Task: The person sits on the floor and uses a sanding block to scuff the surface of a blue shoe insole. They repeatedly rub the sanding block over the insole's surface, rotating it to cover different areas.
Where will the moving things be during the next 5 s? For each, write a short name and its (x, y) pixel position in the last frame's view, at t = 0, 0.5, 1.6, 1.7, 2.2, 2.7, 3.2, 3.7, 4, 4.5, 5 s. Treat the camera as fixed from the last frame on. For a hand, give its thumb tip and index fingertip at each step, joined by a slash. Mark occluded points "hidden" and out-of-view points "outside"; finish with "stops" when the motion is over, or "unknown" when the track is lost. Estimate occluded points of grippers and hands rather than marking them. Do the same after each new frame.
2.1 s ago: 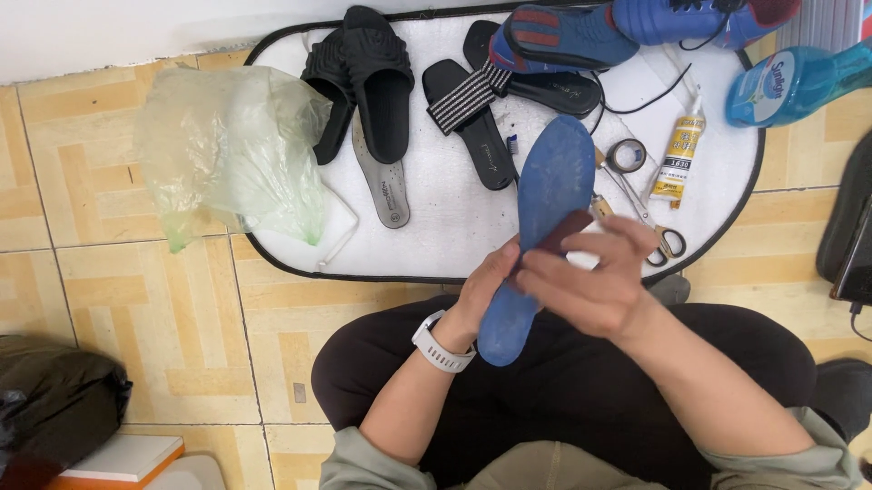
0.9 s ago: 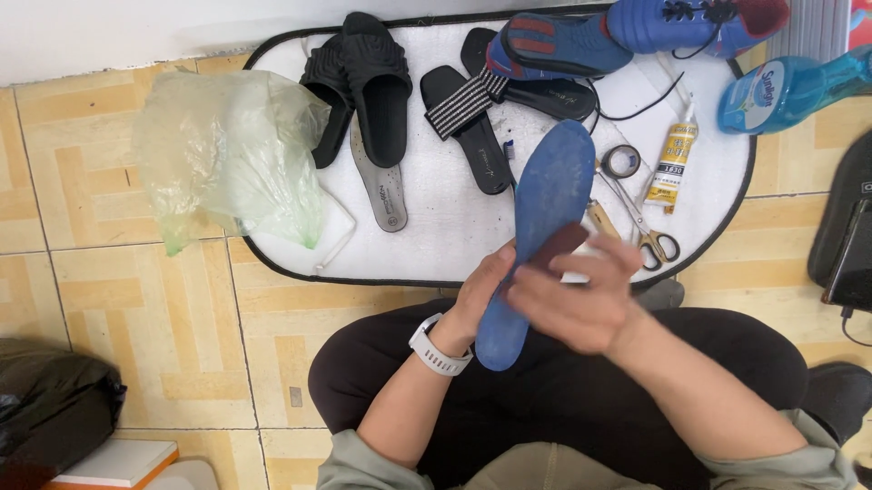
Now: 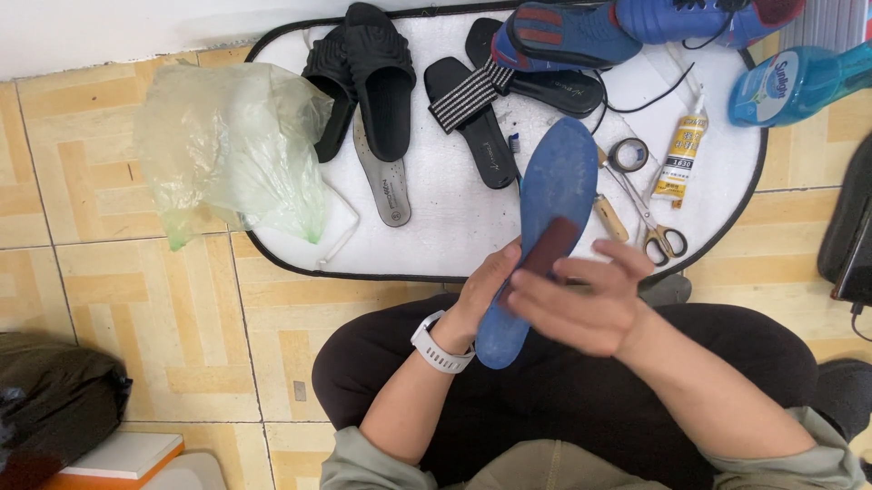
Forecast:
blue shoe insole: (537, 241) (541, 239) (539, 240) (537, 241) (541, 241) (541, 244) (542, 246) (538, 248) (537, 254) (525, 243) (507, 251)
dark red sanding block: (542, 256) (556, 248) (533, 280) (535, 268) (538, 272) (552, 247) (540, 276) (534, 308) (623, 226) (597, 263) (591, 279)
left hand: (519, 240)/(561, 239) (524, 241)/(562, 237) (531, 236)/(563, 227) (527, 242)/(559, 238) (533, 234)/(557, 224) (537, 249)/(562, 223) (531, 255)/(567, 238) (511, 244)/(557, 263) (510, 243)/(562, 278) (453, 224)/(508, 259) (396, 207)/(431, 210)
right hand: (518, 313)/(512, 304) (525, 293)/(521, 295) (516, 331)/(502, 322) (515, 326)/(506, 318) (513, 306)/(506, 309) (531, 300)/(519, 293) (516, 320)/(511, 318) (522, 344)/(513, 349) (623, 211)/(622, 219) (578, 237)/(579, 242) (563, 251)/(564, 256)

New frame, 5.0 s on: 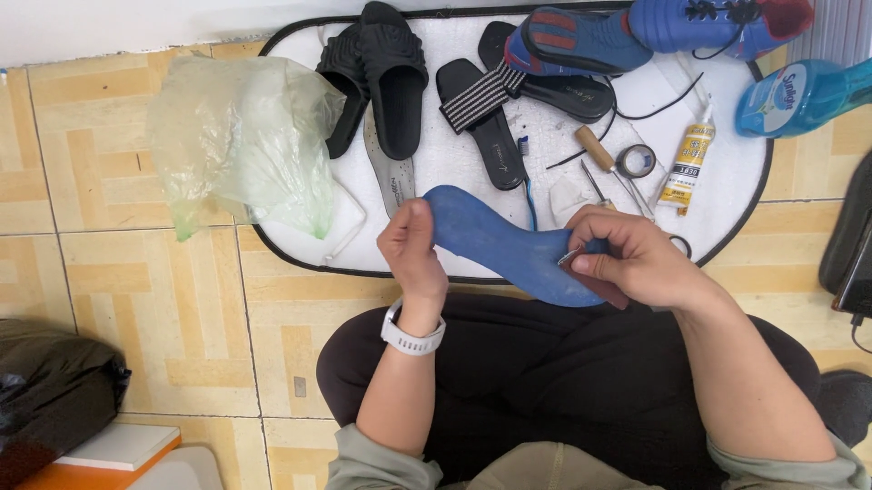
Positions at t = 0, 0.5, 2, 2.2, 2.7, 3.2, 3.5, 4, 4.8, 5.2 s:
blue shoe insole: (515, 250) (487, 252) (508, 313) (507, 316) (507, 314) (511, 311) (511, 311) (513, 312) (514, 315) (524, 316)
dark red sanding block: (597, 280) (572, 287) (583, 206) (569, 235) (587, 219) (565, 241) (562, 250) (587, 221) (564, 243) (567, 232)
left hand: (407, 203)/(440, 207) (434, 224)/(513, 239) (495, 260)/(536, 307) (495, 266)/(533, 306) (494, 268)/(536, 293) (503, 263)/(543, 240) (497, 263)/(544, 237) (504, 252)/(553, 240) (507, 257)/(555, 250) (519, 253)/(565, 297)
right hand: (570, 252)/(571, 257) (559, 264)/(551, 268) (552, 258)/(559, 254) (539, 280)/(544, 283) (548, 277)/(549, 276) (537, 281)/(539, 282) (532, 301)/(532, 292) (553, 273)/(543, 261) (537, 296)/(531, 284) (563, 255)/(553, 253)

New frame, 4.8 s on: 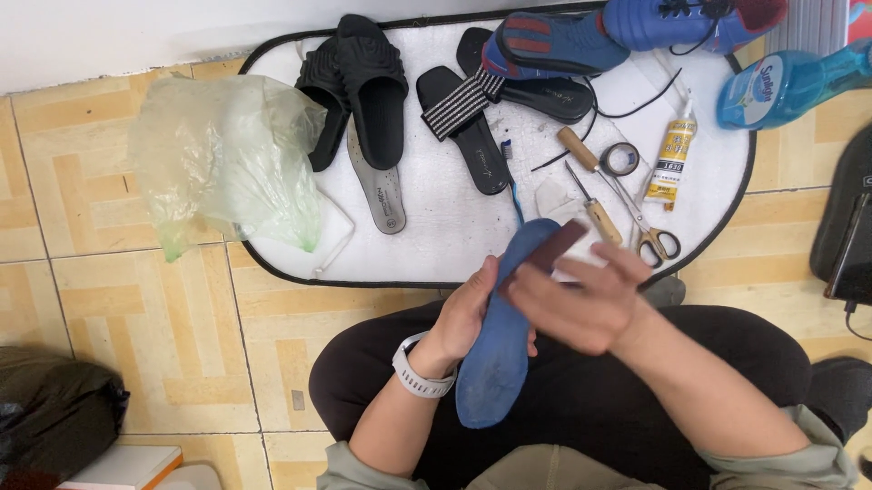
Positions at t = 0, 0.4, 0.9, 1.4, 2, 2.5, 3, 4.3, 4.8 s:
dark red sanding block: (548, 252) (549, 242) (530, 283) (568, 229) (541, 255) (575, 227) (520, 303) (549, 258) (580, 258)
left hand: (493, 266)/(543, 255) (505, 262)/(553, 304) (505, 265)/(538, 297) (504, 261)/(547, 295) (499, 253)/(543, 251) (500, 264)/(548, 263) (503, 254)/(544, 278) (505, 262)/(547, 278) (521, 247)/(551, 273)
right hand: (522, 307)/(517, 294) (545, 265)/(537, 263) (509, 324)/(501, 326) (536, 288)/(524, 282) (516, 300)/(509, 302) (539, 271)/(532, 267) (506, 339)/(498, 341) (522, 312)/(517, 310) (564, 262)/(567, 264)

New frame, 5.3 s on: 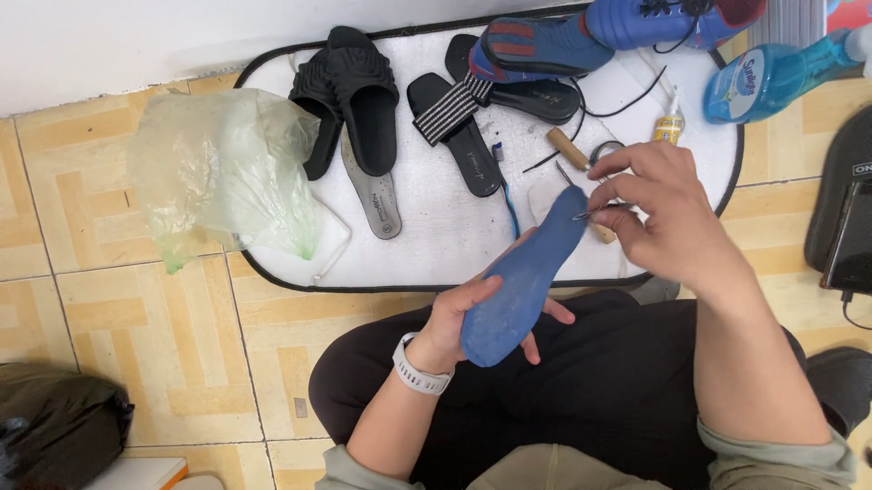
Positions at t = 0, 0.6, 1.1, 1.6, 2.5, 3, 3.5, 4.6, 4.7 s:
dark red sanding block: (604, 212) (564, 227) (546, 247) (565, 226) (562, 223) (558, 232) (541, 250) (562, 222) (558, 229)
left hand: (498, 278)/(543, 229) (498, 342)/(533, 229) (505, 352)/(534, 234) (509, 353)/(537, 234) stops
right hand: (593, 215)/(588, 219) (553, 263)/(538, 261) (522, 294)/(530, 289) (543, 277)/(545, 267) (546, 273)/(544, 264) (549, 289)/(543, 269) (520, 301)/(530, 290) (537, 276)/(545, 268) (535, 301)/(540, 278)

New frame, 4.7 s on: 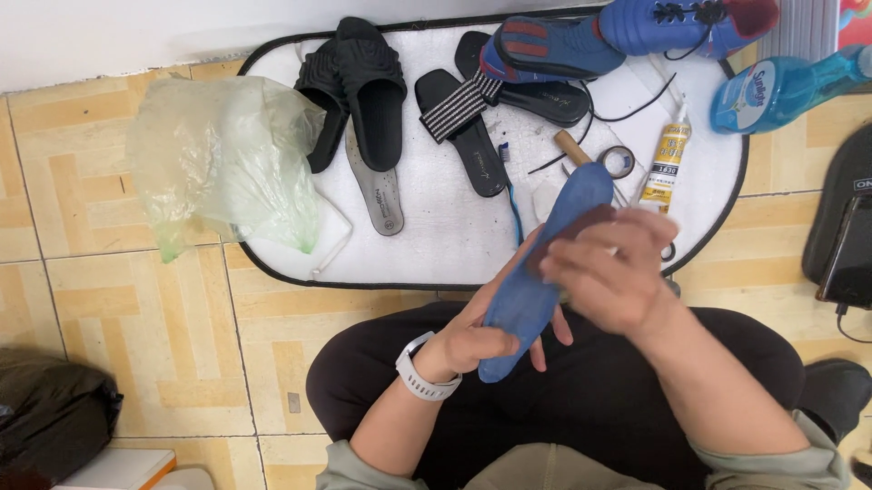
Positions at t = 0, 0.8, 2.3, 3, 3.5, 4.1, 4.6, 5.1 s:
dark red sanding block: (570, 231) (549, 265) (577, 225) (546, 257) (514, 298) (515, 298) (541, 258) (539, 276)
left hand: (519, 355)/(542, 229) (514, 360)/(547, 235) (521, 361)/(556, 241) (507, 324)/(563, 253) (491, 255)/(571, 266) (501, 244)/(565, 248) (474, 262)/(563, 233) (524, 271)/(553, 240)
right hand: (544, 303)/(548, 280) (544, 320)/(524, 307) (563, 289)/(545, 267) (564, 282)/(543, 266) (506, 377)/(497, 330) (489, 369)/(492, 346) (534, 313)/(538, 274) (542, 288)/(537, 280)

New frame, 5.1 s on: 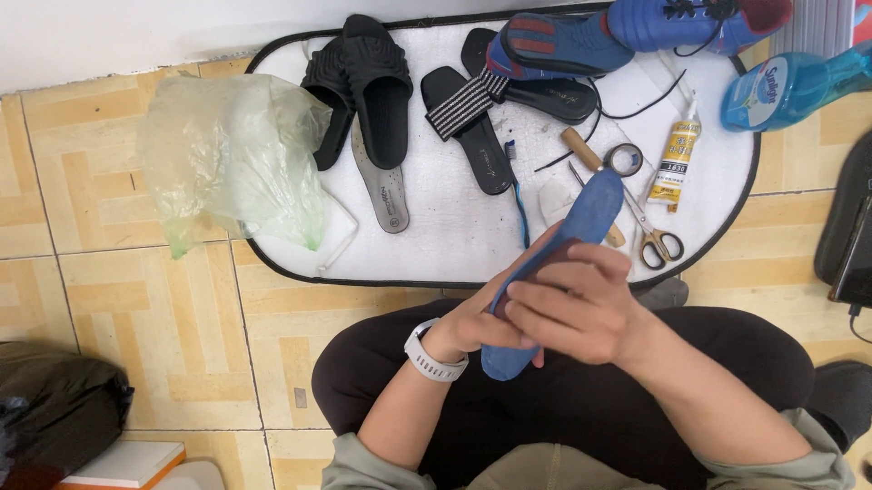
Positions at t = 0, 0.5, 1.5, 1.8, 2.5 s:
blue shoe insole: (548, 272) (544, 273) (524, 263) stops
dark red sanding block: (542, 272) (560, 235) (620, 213) (624, 220) (610, 222)
left hand: (528, 268)/(557, 237) (533, 345)/(553, 227) (496, 327)/(536, 212) (494, 326)/(534, 210) (497, 331)/(538, 204)
right hand: (544, 284)/(540, 276) (556, 261)/(547, 253) (622, 175)/(627, 174) (615, 181)/(612, 188) (609, 218)/(580, 197)

